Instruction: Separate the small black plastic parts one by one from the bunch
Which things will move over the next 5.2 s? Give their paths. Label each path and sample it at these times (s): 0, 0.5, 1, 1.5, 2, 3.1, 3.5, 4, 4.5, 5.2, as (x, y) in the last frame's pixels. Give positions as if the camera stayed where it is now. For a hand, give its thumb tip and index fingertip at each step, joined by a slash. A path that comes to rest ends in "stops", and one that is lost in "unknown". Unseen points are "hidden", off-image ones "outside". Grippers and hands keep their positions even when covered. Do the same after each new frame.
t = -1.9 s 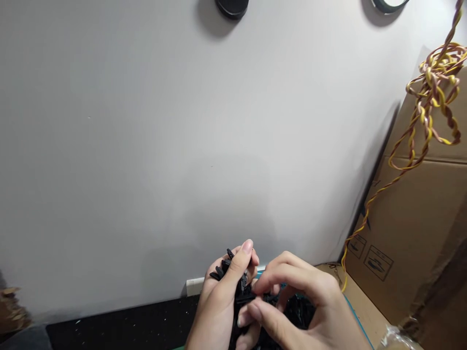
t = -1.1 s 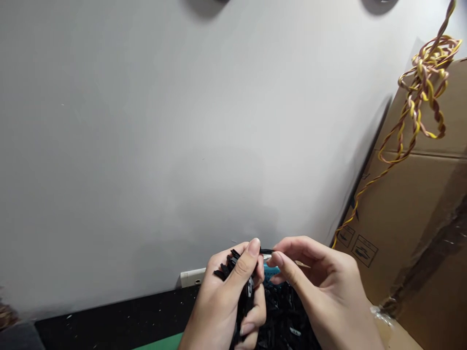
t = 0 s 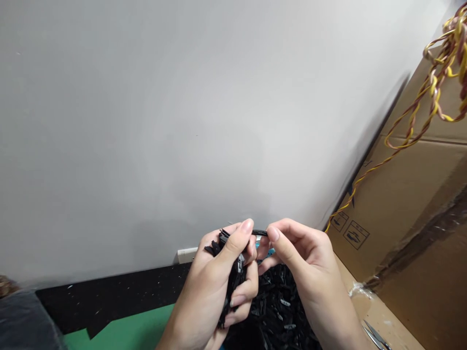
bunch of small black plastic parts: (232, 269) (230, 268) (230, 268) (229, 268) (229, 268) (233, 275) (233, 275) (233, 274) (169, 253) (102, 307)
small black plastic part: (260, 232) (257, 233) (256, 233) (255, 234) (273, 223) (257, 234) (259, 236) (257, 233) (187, 213) (143, 232)
left hand: (262, 219)/(248, 249) (263, 222)/(247, 252) (257, 218)/(246, 253) (258, 217)/(247, 251) (253, 212)/(246, 250) (262, 221)/(252, 255) (260, 221)/(251, 255) (256, 221)/(250, 260) (178, 208)/(174, 240) (146, 224)/(137, 277)
right hand: (265, 226)/(253, 248) (261, 229)/(253, 247) (260, 234)/(253, 239) (260, 235)/(253, 241) (276, 221)/(273, 233) (259, 233)/(254, 237) (258, 235)/(254, 236) (275, 228)/(271, 236) outside outside

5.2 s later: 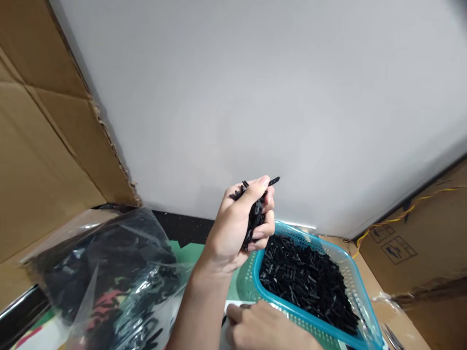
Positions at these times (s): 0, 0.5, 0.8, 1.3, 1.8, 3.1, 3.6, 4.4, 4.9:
bunch of small black plastic parts: (254, 214) (246, 215) (266, 218) (288, 215) (297, 220) (304, 226) (309, 228) (304, 228) (312, 235)
white-handled craft knife: outside (280, 337) (431, 242) (382, 218) (422, 248) (409, 247) (399, 248) (386, 249) (403, 254)
small black plastic part: (274, 181) (265, 177) (290, 180) (304, 181) (316, 188) (316, 189) (321, 192) (318, 196) (327, 196)
left hand: (280, 176)/(265, 206) (276, 170)/(258, 202) (303, 177)/(284, 211) (314, 180)/(300, 210) (320, 183)/(307, 219) (322, 188)/(312, 220) (326, 188)/(312, 227) (336, 204)/(311, 232) (328, 193)/(311, 233)
right hand: (238, 340)/(239, 337) (267, 325)/(289, 347) (356, 220)/(368, 232) (342, 200)/(338, 216) (346, 205)/(340, 226) (343, 213)/(355, 235) unknown

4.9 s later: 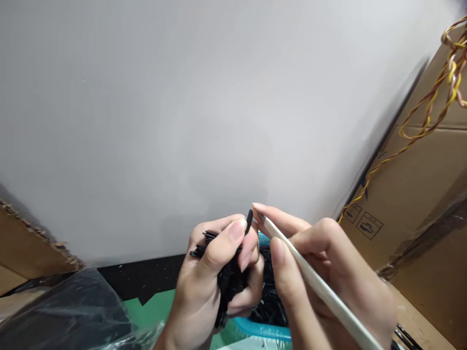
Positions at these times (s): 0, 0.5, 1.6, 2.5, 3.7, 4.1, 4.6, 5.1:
bunch of small black plastic parts: (228, 279) (217, 275) (220, 271) (218, 273) (224, 269) (206, 276) (189, 261) (173, 267)
white-handled craft knife: (314, 280) (311, 283) hidden (319, 282) hidden (344, 282) (300, 304) (227, 331)
small black plastic part: (249, 220) (237, 217) (240, 226) (235, 217) (247, 230) (226, 222) (196, 209) (185, 208)
left hand: (243, 218)/(237, 272) (231, 216)/(227, 266) (255, 231)/(234, 277) (229, 215)/(223, 265) (265, 251)/(240, 281) (225, 217)/(207, 272) (201, 202)/(181, 247) (186, 193)/(169, 250)
right hand: (272, 244)/(274, 270) (258, 260)/(266, 280) unknown

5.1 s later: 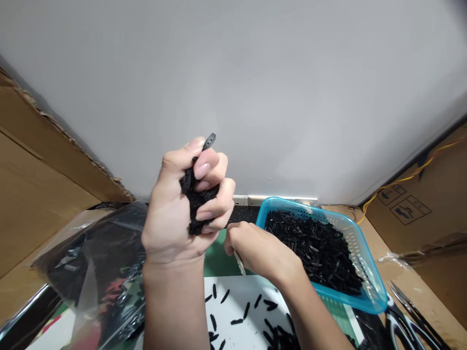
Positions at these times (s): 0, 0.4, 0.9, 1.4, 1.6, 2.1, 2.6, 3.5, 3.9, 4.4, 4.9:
bunch of small black plastic parts: (198, 198) (197, 197) (174, 203) (180, 211) (206, 215) (257, 225) (256, 219) stops
white-handled craft knife: (239, 262) (228, 241) (240, 271) stops
small black plastic part: (209, 142) (205, 142) (184, 139) (211, 151) (245, 162) (305, 189) (301, 188) (302, 194) (302, 192) (302, 196) (299, 197)
left hand: (210, 126)/(194, 182) (197, 130)/(196, 177) (204, 118)/(184, 183) (214, 139)/(200, 197) (245, 153)/(226, 204) (307, 167)/(272, 226) (296, 165)/(265, 220) (307, 166)/(269, 218) (302, 164)/(270, 218) (296, 166)/(268, 217) (307, 173)/(274, 224)
right hand: (244, 246)/(233, 258) (245, 263)/(231, 271) (263, 302)/(256, 310) (271, 263)/(255, 272) (286, 213)/(271, 198) (304, 194)/(310, 189) (300, 198)/(310, 190) (300, 204)/(309, 194) (291, 216)/(314, 193) (292, 215)/(314, 195) (302, 205)/(310, 200)

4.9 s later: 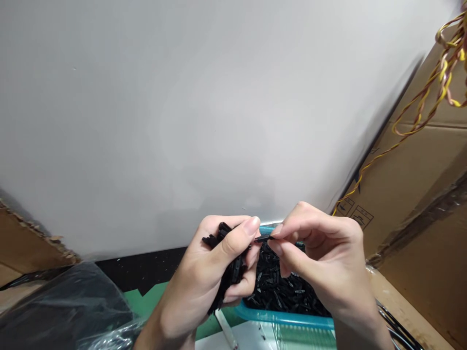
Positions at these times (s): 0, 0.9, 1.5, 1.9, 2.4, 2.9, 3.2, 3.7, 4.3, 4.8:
bunch of small black plastic parts: (231, 267) (232, 258) (239, 258) (241, 258) (234, 257) (222, 260) (216, 261) (207, 260) (194, 277) (237, 277)
small black plastic part: (263, 237) (277, 219) (268, 223) (269, 224) (261, 224) hidden hidden hidden hidden hidden
small black plastic part: hidden hidden hidden hidden hidden hidden hidden outside outside (266, 253)
left hand: (265, 217)/(246, 267) (262, 213)/(249, 256) (269, 217)/(257, 259) (275, 212)/(255, 260) (259, 208)/(248, 258) (244, 206)/(234, 266) (239, 205)/(227, 272) (220, 191)/(218, 272) (231, 203)/(217, 282) (274, 245)/(253, 297)
right hand: (269, 242)/(270, 240) (277, 216)/(280, 214) (267, 220)/(278, 213) (270, 213)/(271, 213) (264, 225)/(261, 221) (286, 245)/(291, 279) (258, 304)/(291, 322) (246, 328)/outside outside (271, 255)/(265, 238)

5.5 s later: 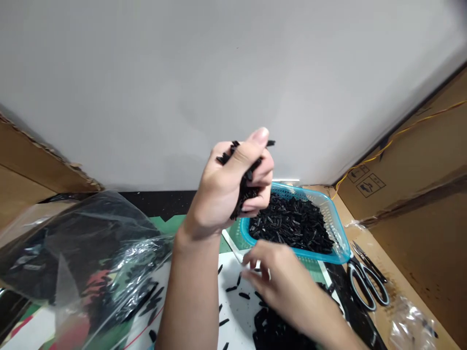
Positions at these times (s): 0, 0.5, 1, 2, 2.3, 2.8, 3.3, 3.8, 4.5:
bunch of small black plastic parts: (244, 180) (218, 172) (263, 178) (249, 166) (255, 168) (261, 171) (259, 170) (259, 171) (269, 180)
small black plastic part: (270, 143) (230, 122) (303, 150) (276, 123) (288, 125) (297, 138) (292, 136) (290, 138) (299, 150)
small black plastic part: (239, 279) (236, 283) (307, 163) (282, 145) (295, 149) (301, 155) (297, 152) (295, 153) (297, 158)
left hand: (283, 126)/(252, 183) (246, 107)/(226, 163) (307, 155)/(274, 195) (284, 118)/(255, 181) (299, 117)/(263, 186) (305, 136)/(272, 188) (300, 134)/(272, 185) (295, 138)/(268, 185) (313, 145)/(277, 189)
right hand: (248, 267)/(246, 271) (243, 283)/(240, 280) (298, 168)/(322, 152) (290, 189)/(303, 188) (298, 182)/(290, 197) (296, 159)/(294, 157) (298, 157)/(289, 158) (296, 160)/(291, 159) (296, 157)/(288, 152)

